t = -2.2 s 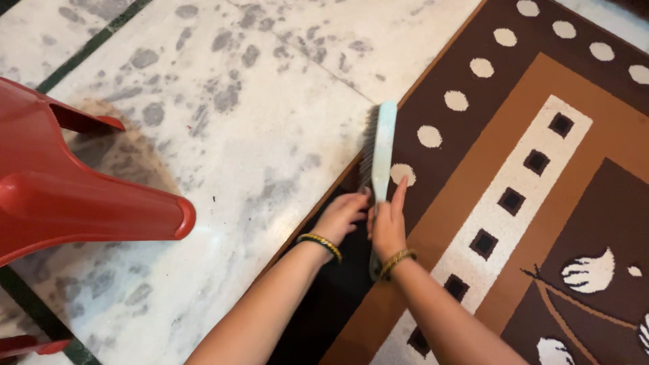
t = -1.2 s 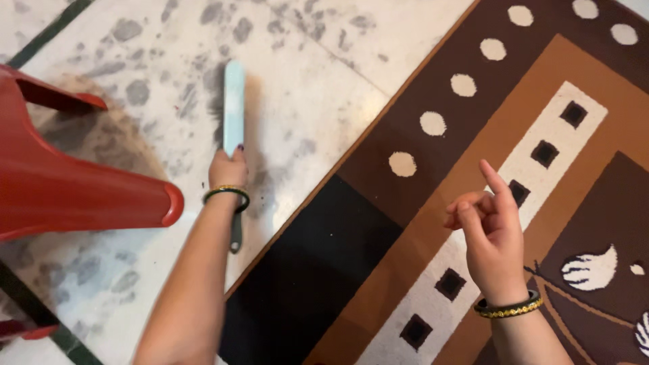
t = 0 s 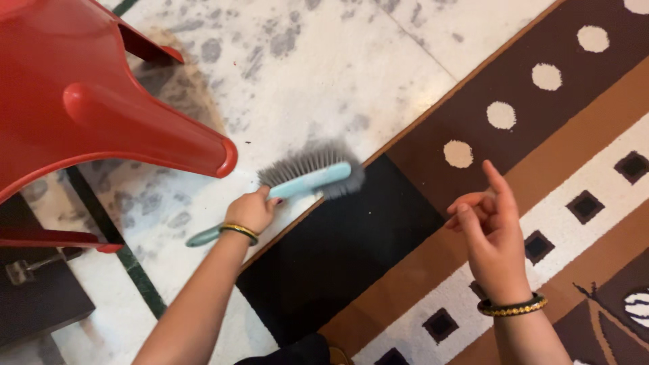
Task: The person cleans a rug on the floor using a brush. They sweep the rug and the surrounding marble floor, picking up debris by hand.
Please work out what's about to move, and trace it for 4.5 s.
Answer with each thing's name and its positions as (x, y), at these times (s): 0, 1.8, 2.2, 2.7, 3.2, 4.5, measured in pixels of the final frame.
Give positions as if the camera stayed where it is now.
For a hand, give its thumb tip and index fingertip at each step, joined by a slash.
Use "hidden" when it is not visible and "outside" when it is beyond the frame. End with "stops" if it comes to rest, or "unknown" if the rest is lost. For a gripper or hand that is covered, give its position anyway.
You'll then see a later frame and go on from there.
light blue hand brush with grey bristles: (292, 187) (546, 167) (311, 206) (502, 108) (276, 328) (507, 256)
left hand: (275, 200)/(267, 199) (289, 183)/(283, 185) (281, 163)/(269, 147) (241, 189)/(229, 172) (157, 227)/(143, 210) (500, 271)/(498, 264)
right hand: (464, 207)/(489, 164) (518, 200)/(517, 221) (337, 245)/(345, 257) (497, 141)/(523, 155) (320, 330)/(328, 323) (565, 266)/(564, 255)

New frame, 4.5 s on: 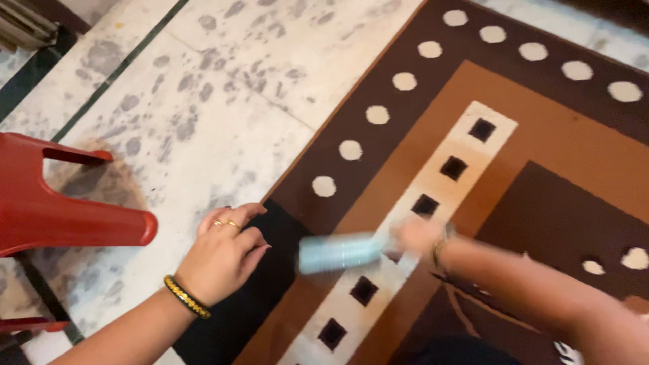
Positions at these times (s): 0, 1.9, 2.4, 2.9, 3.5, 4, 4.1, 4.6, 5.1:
light blue hand brush with grey bristles: (360, 249) (483, 200) outside outside outside (461, 174) outside (391, 131) (414, 115)
left hand: (261, 249)/(257, 243) (379, 172)/(397, 131) (432, 157)/(448, 120) (449, 187)/(481, 157) (445, 185)/(477, 155) (456, 150)/(479, 111) (427, 141)/(445, 106) (381, 105)/(382, 75) (345, 143)/(346, 98)
right hand: (400, 247)/(404, 239) (477, 245)/(490, 241) outside outside outside (446, 211)/(457, 199) outside (403, 158)/(413, 151) (415, 136)/(429, 125)

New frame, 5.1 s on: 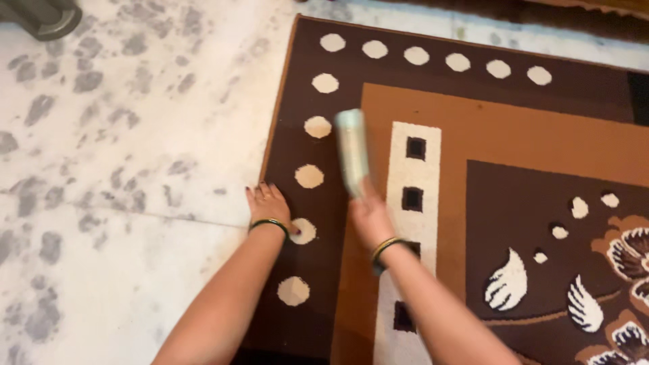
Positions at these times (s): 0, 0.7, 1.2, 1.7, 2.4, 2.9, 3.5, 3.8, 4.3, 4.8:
light blue hand brush with grey bristles: (356, 174) (465, 118) (541, 129) (540, 83) (450, 66) (387, 43) (292, 93) (325, 57) (535, 60) (472, 83)
left hand: (295, 235)/(268, 184) (292, 237)/(267, 193) (295, 217)/(259, 191) (307, 209)/(260, 190) (325, 154)/(259, 168) (325, 151)/(260, 167) (324, 150)/(261, 165) (323, 151)/(258, 168) (316, 156)/(250, 173) (299, 147)/(267, 142)
right hand: (369, 197)/(375, 179) (490, 149)/(501, 124) (521, 139)/(527, 143) (533, 86)/(521, 98) (449, 86)/(449, 86) (390, 60)/(390, 60) (323, 89)/(320, 84) (341, 78)/(339, 60) (540, 74)/(532, 84) (470, 105)/(472, 106)

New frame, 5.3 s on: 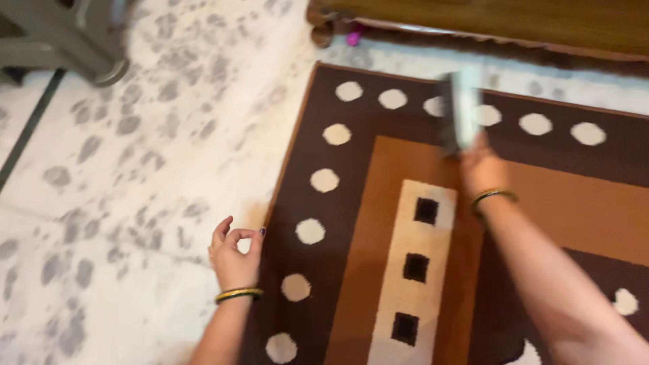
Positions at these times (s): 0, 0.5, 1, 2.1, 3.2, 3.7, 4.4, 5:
light blue hand brush with grey bristles: (465, 130) (336, 140) (270, 187) (305, 189) (195, 324) (219, 312) (225, 331) (179, 304)
left hand: (260, 234)/(254, 239) (173, 342)/(168, 313) (147, 327)/(145, 301) (149, 308)/(152, 289) (175, 290)/(175, 273) (172, 287)/(174, 270) (184, 275)/(190, 278) (157, 253)/(146, 253)
right hand: (452, 156)/(463, 142) (350, 168)/(352, 149) (300, 195)/(299, 173) (324, 201)/(334, 185) (214, 322)/(221, 296) (238, 339)/(242, 304) (251, 347)/(248, 318) (192, 333)/(191, 304)

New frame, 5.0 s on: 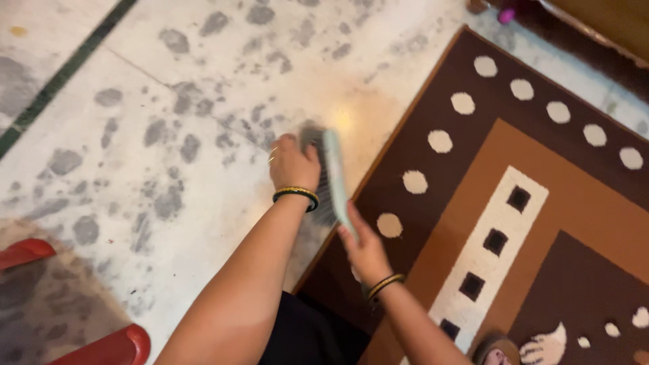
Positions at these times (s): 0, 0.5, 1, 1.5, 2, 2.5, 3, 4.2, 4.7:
light blue hand brush with grey bristles: (338, 198) (334, 154) (404, 151) (389, 159) (481, 160) (353, 204) (413, 187) (506, 119) (617, 88)
left hand: (310, 147)/(294, 144) (260, 104)/(297, 105) (216, 120)/(229, 122) (223, 134)/(173, 140) (243, 129)/(235, 89) (274, 144)/(269, 108) (294, 145)/(288, 105) (297, 166)/(292, 119) (395, 145)/(399, 110)
right hand: (342, 227)/(353, 202) (371, 186)/(352, 167) (408, 181)/(407, 159) (395, 189)/(394, 168) (473, 187)/(486, 169) (371, 231)/(377, 216) (411, 218)/(425, 199) (498, 135)/(501, 129) (610, 100)/(620, 90)

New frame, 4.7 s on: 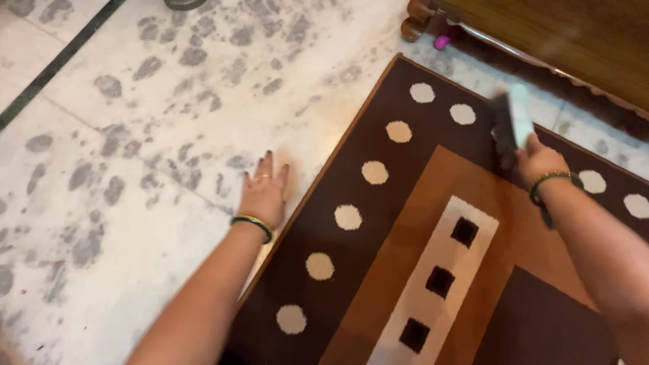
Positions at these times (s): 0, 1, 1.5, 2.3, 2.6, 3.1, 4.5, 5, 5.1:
light blue hand brush with grey bristles: (521, 134) (439, 58) (481, 154) (329, 297) outside (448, 252) (637, 256) (601, 268) (575, 222)
left hand: (281, 204)/(283, 167) (329, 234)/(315, 189) (318, 234)/(302, 185) (397, 185)/(381, 148) (414, 196)/(401, 159) (496, 221)/(491, 183) (468, 268)/(464, 233) (454, 269)/(460, 236) (458, 268)/(461, 237)
right hand: (515, 147)/(527, 135) (434, 83)/(437, 64) (490, 191)/(495, 163) (361, 305)/(357, 297) (626, 324)/(632, 326) (463, 291)/(466, 270) (635, 287)/outside (597, 297)/(619, 283) (578, 255)/(593, 234)

